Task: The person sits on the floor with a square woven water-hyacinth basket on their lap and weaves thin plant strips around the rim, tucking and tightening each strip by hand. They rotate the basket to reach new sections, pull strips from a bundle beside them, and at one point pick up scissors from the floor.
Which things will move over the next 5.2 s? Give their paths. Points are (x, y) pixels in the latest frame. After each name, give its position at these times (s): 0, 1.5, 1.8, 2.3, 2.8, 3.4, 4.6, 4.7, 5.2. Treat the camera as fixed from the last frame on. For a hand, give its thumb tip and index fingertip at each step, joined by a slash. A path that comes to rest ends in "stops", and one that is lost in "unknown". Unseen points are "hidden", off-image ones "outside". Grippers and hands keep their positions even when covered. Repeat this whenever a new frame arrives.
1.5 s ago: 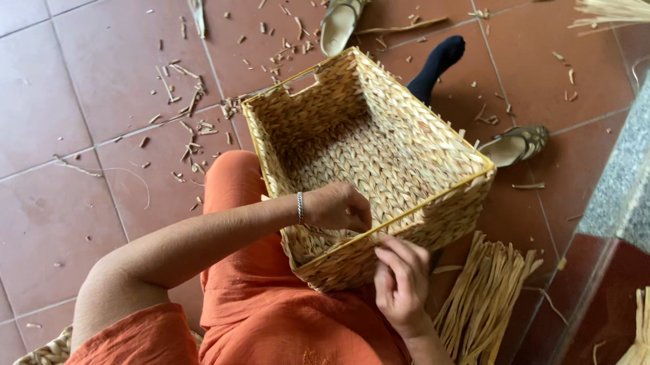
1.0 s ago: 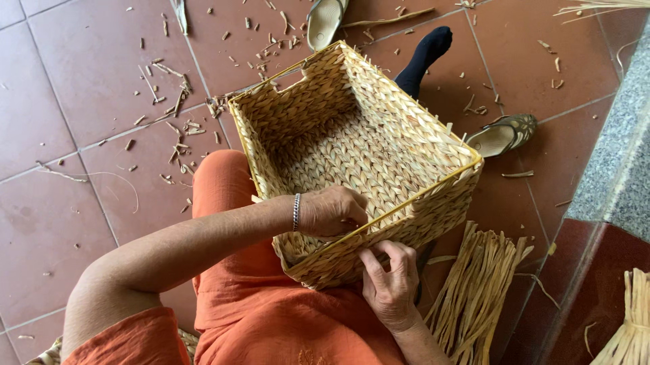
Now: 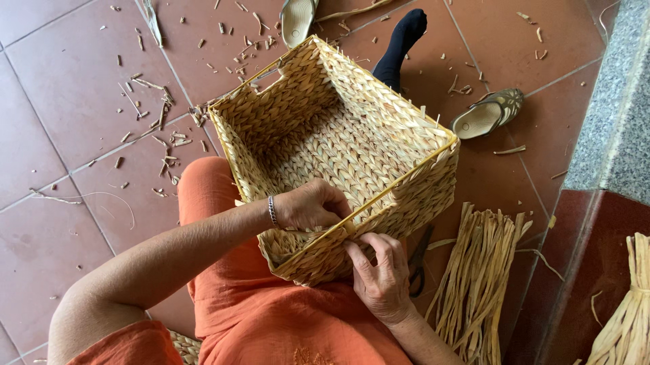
thin dried weaving strip: (348, 227) (338, 236) (252, 209) (252, 208) (315, 220) (336, 191) (362, 210) (361, 212) (377, 223)
left hand: (346, 226)/(348, 220) (344, 252)/(346, 237) (335, 258)/(325, 244) (329, 254)/(335, 228) (300, 229)/(303, 219) (323, 180)/(322, 178) (352, 223)/(356, 180) (353, 225)/(355, 174) (345, 226)/(347, 218)
right hand: (358, 252)/(349, 239) (346, 259)/(347, 251) (346, 260)/(343, 249) (344, 259)/(337, 245) (369, 236)/(371, 231) (367, 226)/(375, 218) (367, 217)/(378, 197) (366, 216)/(375, 201) (393, 235)/(401, 231)

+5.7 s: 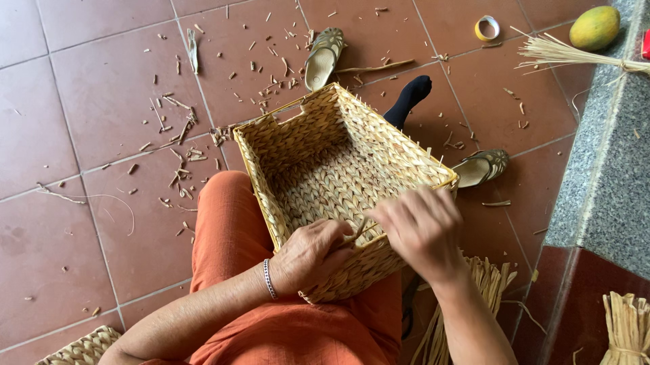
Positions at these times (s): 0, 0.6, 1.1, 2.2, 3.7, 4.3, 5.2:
thin dried weaving strip: (362, 226) (370, 235) (375, 239) (373, 232) (374, 224) (385, 226) (387, 213)
left hand: (350, 253)/(348, 232) (354, 249)/(363, 246) (355, 244)/(357, 237) (359, 236)/(362, 230) (361, 228)/(366, 226) (372, 225)/(366, 225) (372, 216)/(372, 219)
right hand: (363, 207)/(385, 209) (374, 235)/(387, 225) (379, 240)/(391, 243) (383, 242)/(386, 240) (384, 224)/(388, 221) (392, 235)/(394, 237) (402, 209)/(406, 206)

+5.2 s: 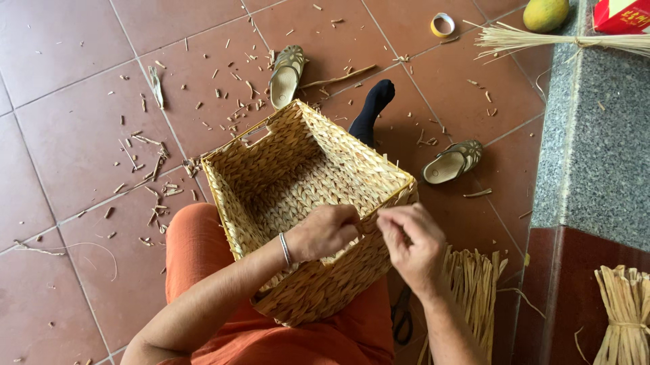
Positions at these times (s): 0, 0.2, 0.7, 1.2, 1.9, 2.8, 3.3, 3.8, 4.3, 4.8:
thin dried weaving strip: (366, 223) (364, 234) (367, 233) (366, 194) (362, 217) (357, 215) (367, 218) (362, 216) (366, 208) (372, 224)
left hand: (353, 228)/(354, 230) (348, 232)/(350, 229) (352, 233)/(354, 215) (348, 232)/(354, 214) (350, 222)/(359, 215) (360, 207)/(365, 204) (363, 216)/(365, 209) (366, 215)/(369, 214) (367, 214)/(376, 194) (369, 229)/(364, 231)
right hand: (379, 217)/(382, 214) (369, 239)/(377, 232) (370, 240)/(374, 242) (354, 192)/(366, 185) (371, 218)/(400, 201) (371, 221)/(402, 202) (374, 224)/(391, 218) (372, 224)/(384, 217) (378, 222)/(380, 224) (392, 241)/(393, 247)

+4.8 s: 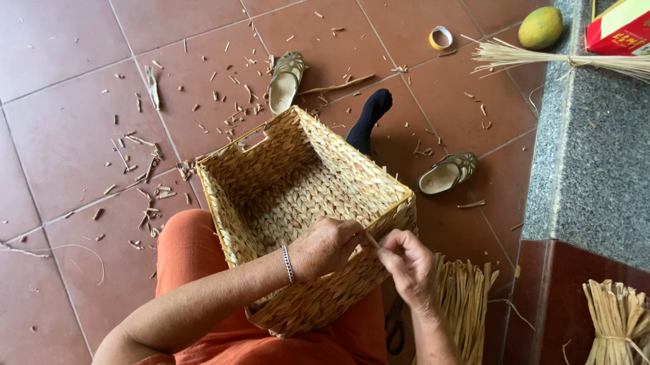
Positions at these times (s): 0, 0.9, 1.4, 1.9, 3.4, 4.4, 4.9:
square woven basket: (304, 216) (305, 216) (318, 214) (330, 205) (312, 213) stops
thin dried weaving strip: (373, 240) (374, 235) (356, 251) stops
left hand: (364, 239)/(359, 241) (365, 243)/(366, 238) (220, 268)/(217, 251) (306, 305)/(280, 259) (343, 261)/(341, 251) (357, 252)/(360, 247) (342, 261)/(349, 253)
right hand: (387, 252)/(388, 258) (396, 231)/(403, 253) (430, 261)/(438, 251) (419, 238)/(434, 216) (350, 282)/(365, 269) (346, 290)/(367, 276) (346, 292)/(362, 273)

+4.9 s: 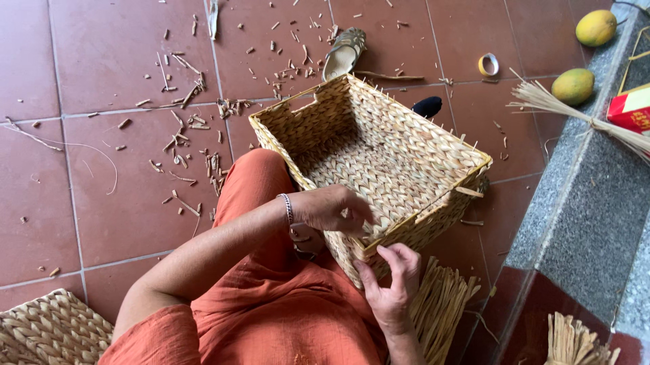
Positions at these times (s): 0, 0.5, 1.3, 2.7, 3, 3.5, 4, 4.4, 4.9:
left hand: (361, 234)/(369, 229) (365, 240)/(371, 237) (357, 240)/(361, 238) (351, 240)/(355, 235) (356, 241)/(355, 235) (346, 245)/(361, 234) (347, 260)/(362, 236) (340, 262)/(343, 248) (329, 251)/(336, 238)
right hand: (356, 263)/(380, 249) (353, 261)/(374, 248) (353, 259)/(368, 246) (361, 251)/(373, 245) (364, 252)/(373, 246) (371, 253)/(375, 258) (365, 257)/(370, 266) (357, 264)/(369, 285) (330, 274)/(341, 291)

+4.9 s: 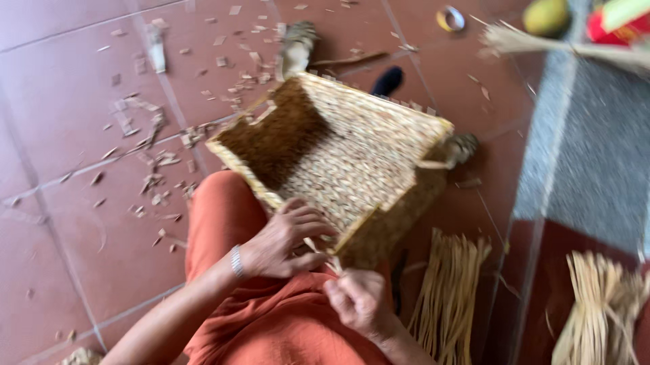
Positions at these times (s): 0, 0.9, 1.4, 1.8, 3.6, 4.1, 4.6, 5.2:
square woven basket: (333, 167) (292, 157) (283, 156) (277, 157) hidden hidden (270, 156) (317, 168)
long dried hyacinth strip: hidden hidden hidden hidden (448, 297) (423, 294) (443, 275) (399, 238)
left hand: (323, 257)/(329, 242) (220, 223)/(224, 212) (213, 212)/(215, 199) (206, 213)/(209, 200) unknown
right hand: (330, 279)/(345, 292) (393, 293)/(405, 278) (380, 288)/(384, 290) (401, 280)/(408, 280) (431, 295)/(438, 292) (417, 273)/(421, 275) (442, 285)/(445, 283) (414, 272)/(421, 274)

